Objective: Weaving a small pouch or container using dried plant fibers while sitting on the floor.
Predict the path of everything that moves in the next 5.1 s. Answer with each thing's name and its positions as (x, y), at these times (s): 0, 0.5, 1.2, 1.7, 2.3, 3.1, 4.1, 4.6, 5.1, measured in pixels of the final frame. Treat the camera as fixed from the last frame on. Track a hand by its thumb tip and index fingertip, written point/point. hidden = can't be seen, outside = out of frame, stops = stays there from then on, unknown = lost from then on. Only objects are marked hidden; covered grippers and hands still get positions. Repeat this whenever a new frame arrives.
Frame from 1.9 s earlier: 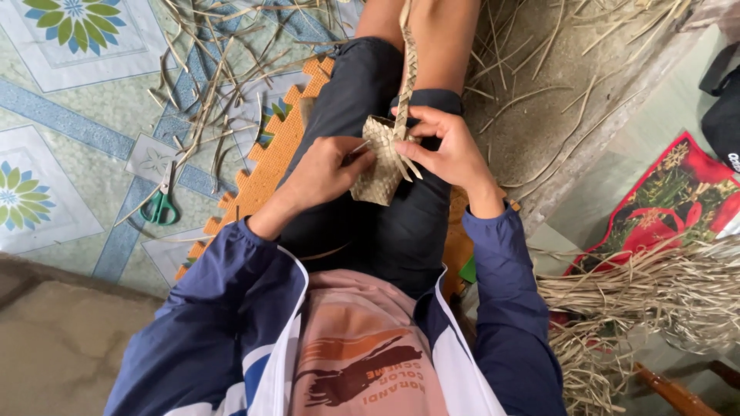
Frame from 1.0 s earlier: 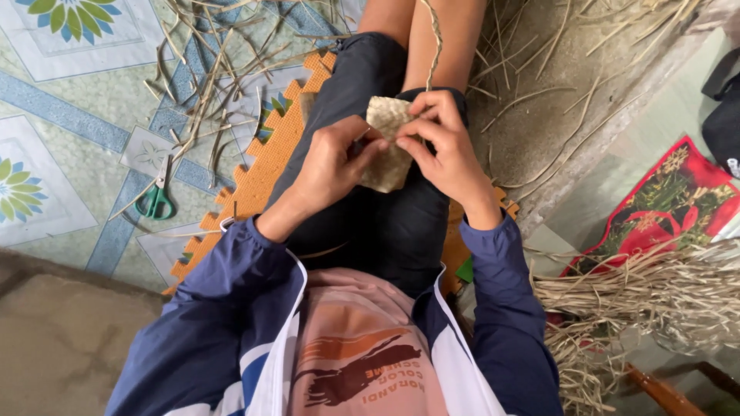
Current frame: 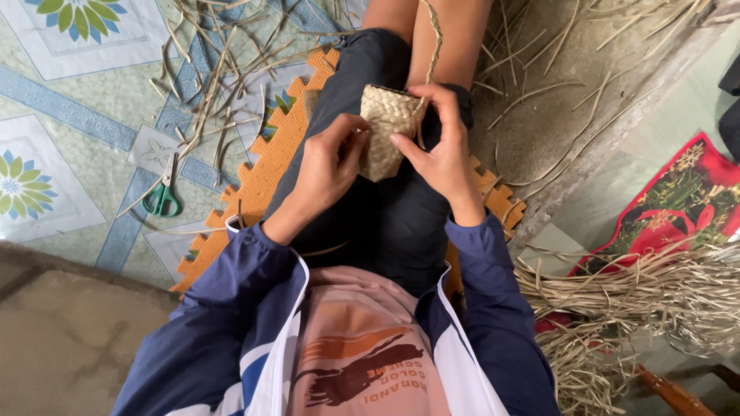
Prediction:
small woven straw pouch with braided strap: (387, 131) (379, 139) (386, 151) (384, 152) (382, 153) (382, 154) (387, 150) (375, 161) (375, 170)
thin pink-handled weaving tool: hidden hidden (306, 164) hidden hidden (326, 155) (326, 162) (346, 116) (354, 128)
left hand: (364, 138)/(368, 130) (371, 138)/(373, 129) (360, 139)/(366, 145) (375, 145)/(372, 143) (376, 147)/(374, 143) (374, 145)/(381, 143) (369, 152)/(386, 147) (378, 131)/(367, 116) (388, 139)/(376, 140)
right hand: (389, 134)/(415, 86) (383, 125)/(396, 124) (389, 137)/(388, 106) (393, 138)/(398, 118) (398, 139)/(394, 111) (394, 160)/(391, 154) (412, 147)/(416, 142) (399, 149)/(401, 147) (386, 149)/(383, 138)

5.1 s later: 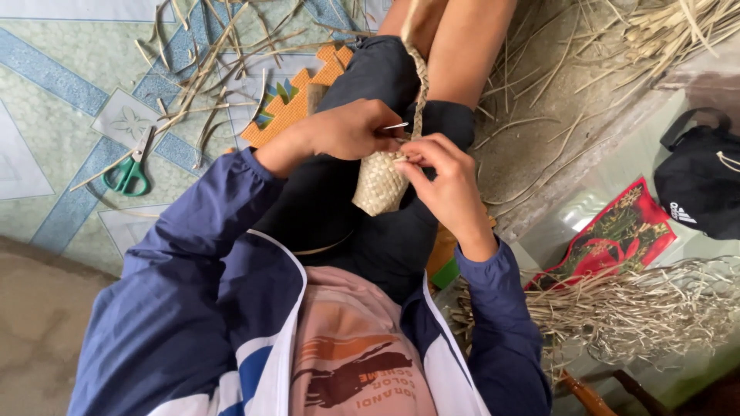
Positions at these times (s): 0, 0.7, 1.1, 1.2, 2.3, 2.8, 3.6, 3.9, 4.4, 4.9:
small woven straw pouch with braided strap: (382, 179) (386, 176) (391, 167) (392, 166) (413, 62) (415, 105) (415, 116) (415, 118) (415, 117) (412, 137)
thin pink-handled weaving tool: (364, 134) (362, 137) (366, 132) (367, 133) hidden (364, 152) (353, 171) (350, 163) (346, 150) (341, 137)
left hand: (397, 151)/(384, 149) (396, 146)/(391, 147) (395, 141)/(396, 139) (397, 142)/(398, 140) outside/(641, 399) (408, 138)/(410, 130) (415, 145)/(423, 143) (413, 143)/(422, 145) (421, 138)/(418, 141) (408, 161)/(395, 158)
right hand: (398, 162)/(398, 151) (392, 168)/(397, 163) (391, 169)/(389, 175) (386, 171)/(384, 178) (431, 100)/(448, 100) (434, 129)/(442, 108) (442, 124)/(445, 125) (440, 128)/(445, 129) (483, 152)/(485, 134) (417, 178)/(405, 173)

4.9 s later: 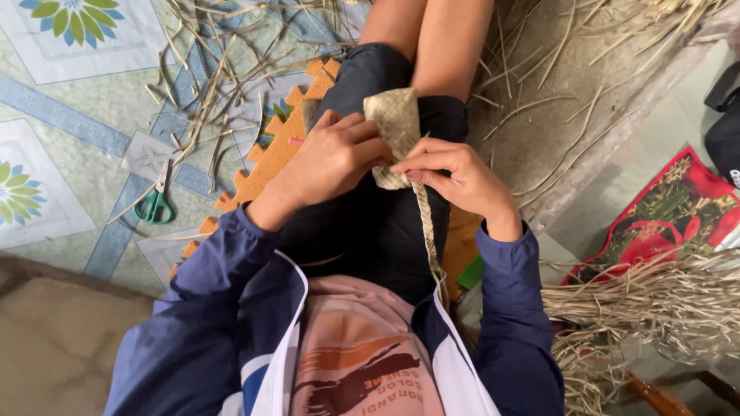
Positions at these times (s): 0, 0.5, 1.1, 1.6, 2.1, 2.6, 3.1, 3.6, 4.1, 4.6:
small woven straw pouch with braided strap: (394, 134) (396, 133) (398, 132) (394, 131) (391, 132) (389, 137) (384, 130) (383, 140) (380, 141) (376, 141)
thin pink-handled weaving tool: (321, 146) (328, 152) (326, 160) (319, 161) (315, 150) hidden hidden hidden (334, 120) (331, 121)
left hand: (392, 158)/(379, 158) (398, 161)/(381, 163) (390, 161)/(378, 169) (388, 164)/(375, 172) (361, 142)/(366, 118) (386, 120)/(392, 83) (364, 119)/(344, 84) (363, 126)/(347, 95) (369, 126)/(348, 99) (364, 126)/(341, 101)
right hand: (407, 174)/(394, 171) (406, 182)/(410, 180) (412, 186)/(416, 184) (405, 183)/(411, 181) (393, 175)/(399, 178) (405, 203)/(416, 202) (427, 165)/(420, 182) (415, 153)/(424, 184) (403, 158)/(403, 153) (408, 163)/(403, 154)

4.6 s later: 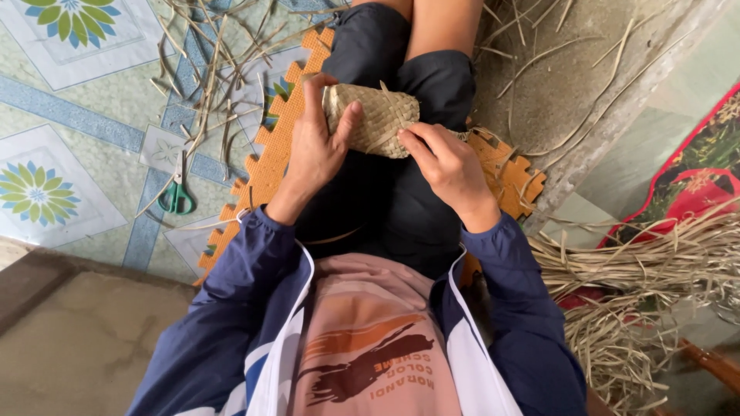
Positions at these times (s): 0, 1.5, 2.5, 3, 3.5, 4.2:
small woven straw pouch with braided strap: (372, 120) (380, 115) (385, 118) (376, 119) (375, 112) (390, 99)
thin pink-handled weaving tool: (323, 104) (329, 109) (347, 155) (343, 173) (335, 161) (330, 173)
left hand: (357, 105)/(332, 82) (364, 112)/(336, 76) (407, 158)/(391, 165) (391, 154)/(373, 143) (387, 138)/(377, 139) (390, 139)/(397, 126)
right hand: (411, 140)/(403, 131) (420, 127)/(420, 135) (417, 103)/(425, 138) (386, 124)/(410, 138) (383, 128)/(413, 125) (407, 108)/(412, 104)

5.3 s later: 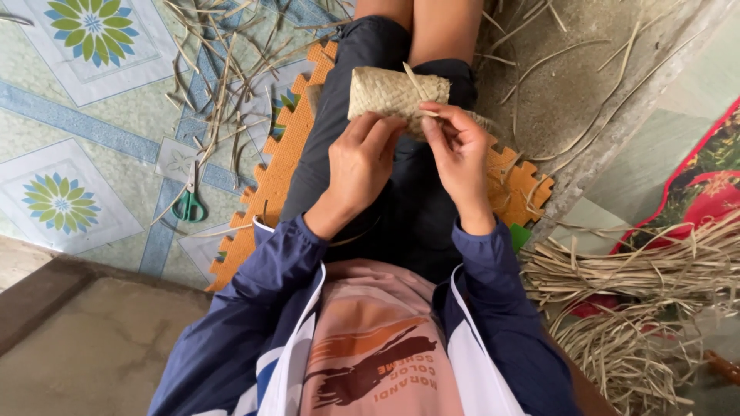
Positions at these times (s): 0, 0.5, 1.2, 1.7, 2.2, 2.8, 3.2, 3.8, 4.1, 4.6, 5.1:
small woven straw pouch with braided strap: (399, 99) (380, 106) (386, 101) (379, 102) (386, 123) (386, 127) (385, 111) (392, 119) (391, 117) (389, 113) (394, 132)
thin pink-handled weaving tool: hidden hidden (316, 139) (316, 149) (327, 135) (339, 118) (338, 132) (337, 155) (336, 167) (343, 159) hidden
left hand: (400, 123)/(406, 122) (386, 122)/(389, 125) (382, 121)/(380, 134) (382, 129)/(379, 143) (393, 131)/(384, 66) (370, 118)/(352, 98) (355, 112)/(336, 91) (368, 123)/(346, 97) (397, 155)/(405, 137) (406, 151)/(399, 152) (385, 123)/(374, 114)
right hand: (424, 119)/(420, 110) (404, 135)/(393, 122) (420, 138)/(421, 135) (410, 143)/(415, 143) (402, 156)/(407, 155) (409, 138)/(407, 127) (447, 133)/(447, 149) (417, 130)/(425, 132) (410, 124)/(420, 135) (409, 105)/(436, 149) (420, 103)/(428, 134)

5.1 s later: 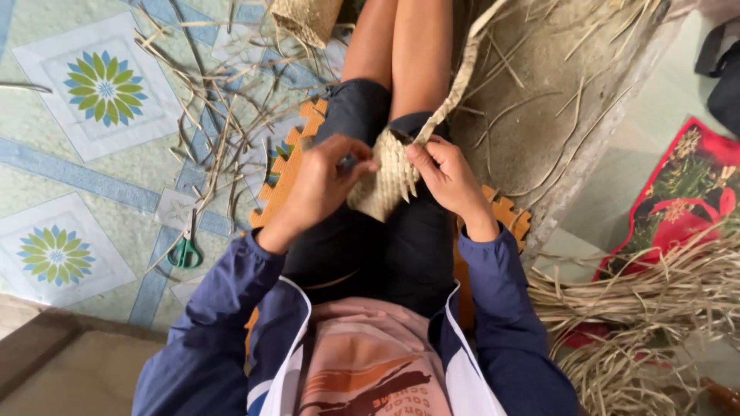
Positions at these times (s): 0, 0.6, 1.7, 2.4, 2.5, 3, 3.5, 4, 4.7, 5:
small woven straw pouch with braided strap: (385, 174) (396, 178) (378, 159) (375, 155) (376, 155) (379, 157) (369, 163) (368, 190) (370, 185) (369, 181)
left hand: (377, 167)/(367, 160) (391, 171)/(380, 162) (377, 169)/(360, 165) (365, 159)/(359, 155) (365, 159)/(360, 153) (363, 162)/(358, 151) (376, 168)/(350, 160) (365, 178)/(344, 183) (375, 173)/(356, 184) (347, 156)/(314, 153)
right hand: (407, 150)/(415, 176) (393, 135)/(396, 147) (391, 165)/(393, 163) (398, 155)/(399, 155) (398, 154)/(399, 154) (401, 156)/(400, 154) (387, 167)/(387, 163) (380, 178)/(375, 175) (377, 179)/(382, 172) (385, 175)/(392, 171)

